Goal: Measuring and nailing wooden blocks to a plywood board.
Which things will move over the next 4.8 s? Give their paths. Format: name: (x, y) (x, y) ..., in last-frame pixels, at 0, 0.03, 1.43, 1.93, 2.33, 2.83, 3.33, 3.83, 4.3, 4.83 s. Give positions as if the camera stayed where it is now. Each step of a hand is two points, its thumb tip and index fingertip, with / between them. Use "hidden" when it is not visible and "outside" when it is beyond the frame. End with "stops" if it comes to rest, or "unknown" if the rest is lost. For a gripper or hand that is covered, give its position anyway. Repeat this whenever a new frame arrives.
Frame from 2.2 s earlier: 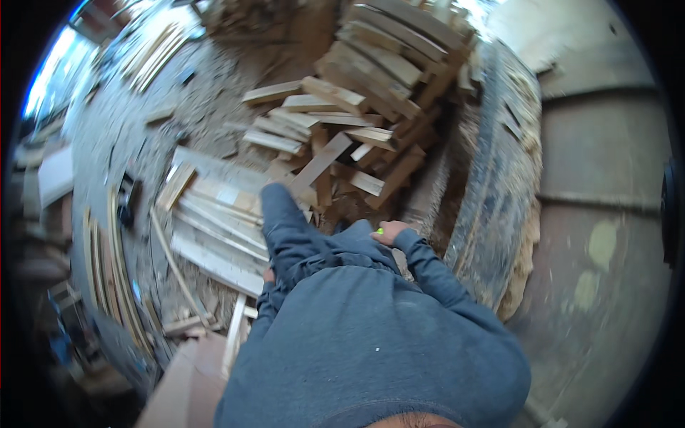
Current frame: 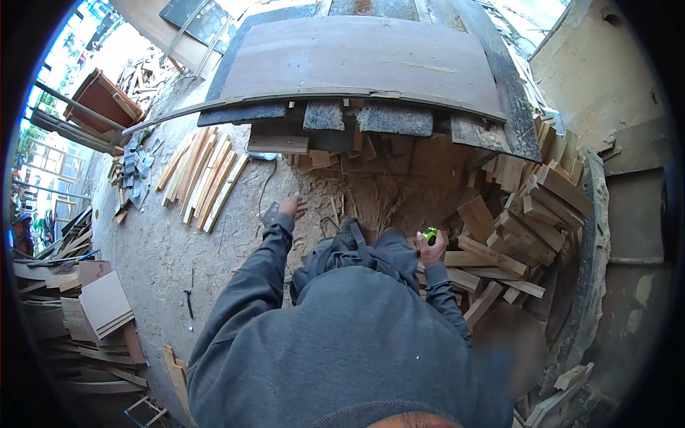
green and black tape measure: (430, 235) (430, 235) (472, 103) (472, 106) (475, 107) (476, 106) (474, 106) (473, 108) (468, 109) (445, 99)
large plywood board: (362, 62) (362, 62) (384, 58) (378, 62) (378, 70) (377, 71) (378, 70) (388, 65) (398, 66) (386, 35)
long thin wooden strip: (321, 93) (321, 93) (351, 110) (349, 113) (347, 113) (343, 107) (344, 100) (360, 100) (359, 100) (352, 54)
left hand: (296, 194)/(303, 197) (299, 184)/(306, 187) (336, 103)/(341, 110) (341, 108)/(342, 114) (345, 114)/(343, 120) (351, 107)/(346, 114) (375, 119)/(370, 119) (403, 103)/(395, 89) (402, 109)/(395, 97) (400, 57)/(393, 50)
right hand: (418, 233)/(428, 237) (419, 232)/(429, 234) (464, 106)/(476, 108) (465, 105)/(478, 110) (466, 105)/(479, 110) (467, 105)/(480, 111) (466, 105)/(479, 110) (466, 109)/(476, 107) (463, 110)/(472, 108) (436, 101)/(446, 98)

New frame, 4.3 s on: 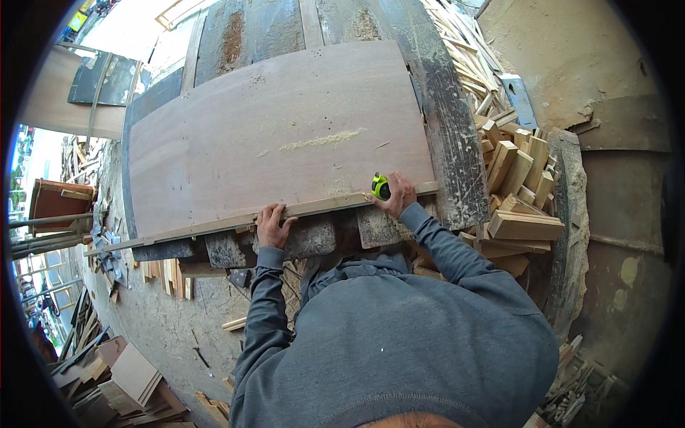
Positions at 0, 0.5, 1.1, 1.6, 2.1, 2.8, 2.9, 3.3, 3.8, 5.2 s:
green and black tape measure: (380, 187) (339, 205) (330, 219) (307, 299) (287, 347) (263, 382) (264, 378) (240, 332) (255, 340) (330, 347)
large plywood board: (280, 139) (266, 75) (243, 71) stops
long thin wooden strip: (246, 219) (228, 134) (210, 134) stops
short wooden block: (202, 269) (202, 269) (202, 269) (202, 269) (202, 269) (202, 269) (202, 269) (202, 269) (218, 253) (216, 253)
left hand: (294, 218)/(283, 205) (279, 125)/(270, 115) (285, 177)/(301, 173) (305, 296)/(299, 291) (282, 340)/(282, 336) (253, 377)/(253, 372) (253, 372)/(253, 367) (228, 327)/(230, 320) (242, 339)/(243, 333) (318, 349)/(320, 344)
right hand: (371, 194)/(387, 181) (326, 218)/(341, 197) (318, 228)/(332, 221) (307, 294)/(316, 305) (262, 298)/(250, 278) (235, 265)/(224, 248) (235, 264)/(224, 247) (212, 278)/(198, 265) (205, 262)/(192, 259) (201, 258)/(194, 265)

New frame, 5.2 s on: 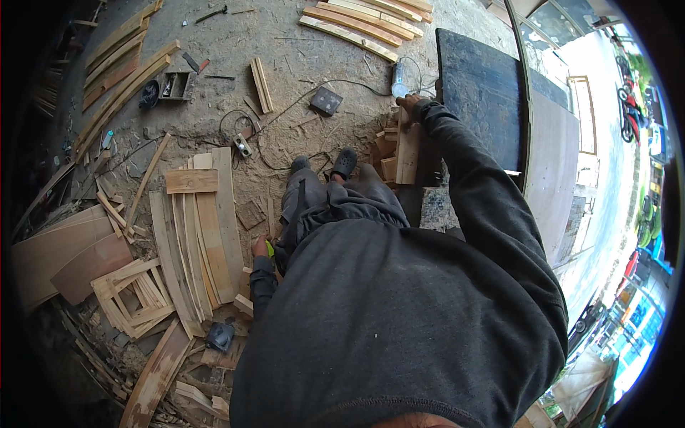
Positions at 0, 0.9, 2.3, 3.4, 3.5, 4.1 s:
green and black tape measure: (269, 248) (238, 195) hidden hidden hidden hidden
short wooden block: (408, 147) (361, 108) (144, 8) outside outside (175, 19)
left hand: (264, 233)/(268, 233) (237, 180)/(244, 175) (149, 16)/(156, 15) outside/(168, 2) outside/(177, 2) (173, 18)/(176, 25)
right hand: (410, 129)/(398, 104) (373, 137)/(387, 119) outside outside outside (216, 15)/(222, 16)

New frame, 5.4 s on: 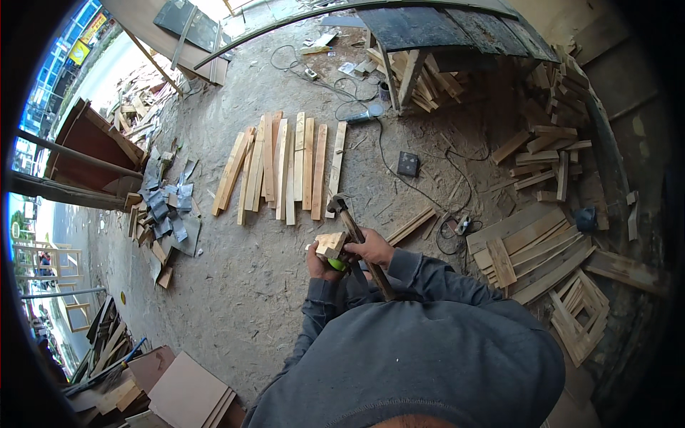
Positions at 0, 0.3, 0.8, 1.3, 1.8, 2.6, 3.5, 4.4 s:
green and black tape measure: (337, 263) (352, 202) (351, 86) (398, 48) (430, 27) stops
short wooden block: (331, 245) (351, 181) (354, 69) (391, 24) (403, 16) stops
wooden-handled hammer: (359, 242) (384, 183) (378, 65) (398, 50) (441, 33) stops
left hand: (318, 242)/(336, 233) (341, 171)/(363, 170) (344, 59)/(363, 65) (388, 17)/(395, 26) (406, 10)/(406, 18) outside (371, 146)/(374, 147) (363, 162)/(344, 149)
right hand: (345, 249)/(342, 240) (367, 186)/(365, 179) (369, 61)/(364, 65) (401, 37)/(393, 36) (434, 27)/(435, 30) (403, 22)/(400, 16) (376, 118)/(373, 102) (377, 121)/(359, 113)

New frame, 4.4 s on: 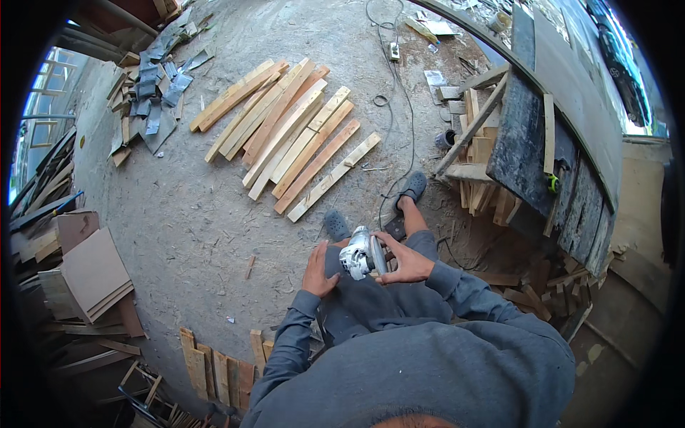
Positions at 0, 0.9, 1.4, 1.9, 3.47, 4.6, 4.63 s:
corded angle grinder: (361, 254) (157, 388) outside (196, 377) (162, 374) hidden hidden
white power strip: (394, 50) (394, 50) (394, 50) (394, 50) (394, 50) (411, 328) (411, 332)
left hand: (337, 273)/(328, 245) (147, 420)/(151, 374) outside/(316, 407) (175, 387)/(209, 350) (139, 372)/(183, 343) unknown
right hand: (379, 279)/(377, 231) (418, 350)/(422, 346) (394, 375)/(394, 373) (246, 385)/(255, 379) (228, 370)/(221, 362) (384, 417)/(381, 410) (380, 415)/(378, 409)

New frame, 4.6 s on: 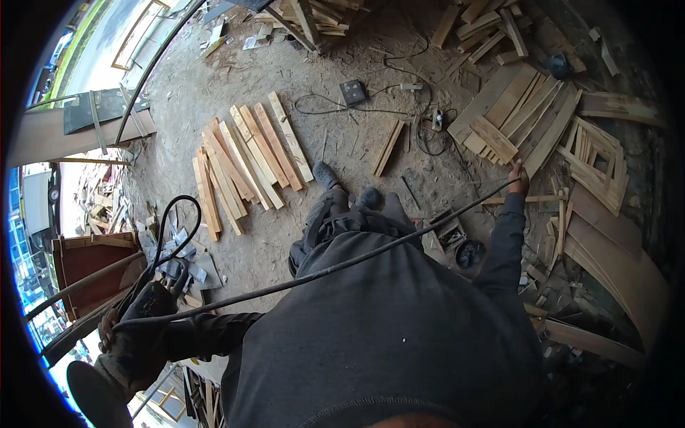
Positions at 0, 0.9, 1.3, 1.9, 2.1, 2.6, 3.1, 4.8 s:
corded angle grinder: (128, 351) (98, 210) (128, 150) (133, 131) (144, 135) (156, 219) (185, 215) (441, 338)
white power strip: (411, 87) (398, 188) (394, 182) (393, 206) (384, 237) (399, 283) (412, 300) (432, 371)
left hand: (118, 359)/(95, 320) (84, 195)/(92, 142) (108, 139)/(127, 94) (125, 121)/(153, 75) (130, 132)/(161, 82) (125, 243)/(148, 181) (147, 247)/(177, 176) (437, 344)/(454, 331)
right hand: (520, 161)/(517, 165) (588, 419)/(602, 402) (565, 388)/(564, 353) outside outside outside outside unknown

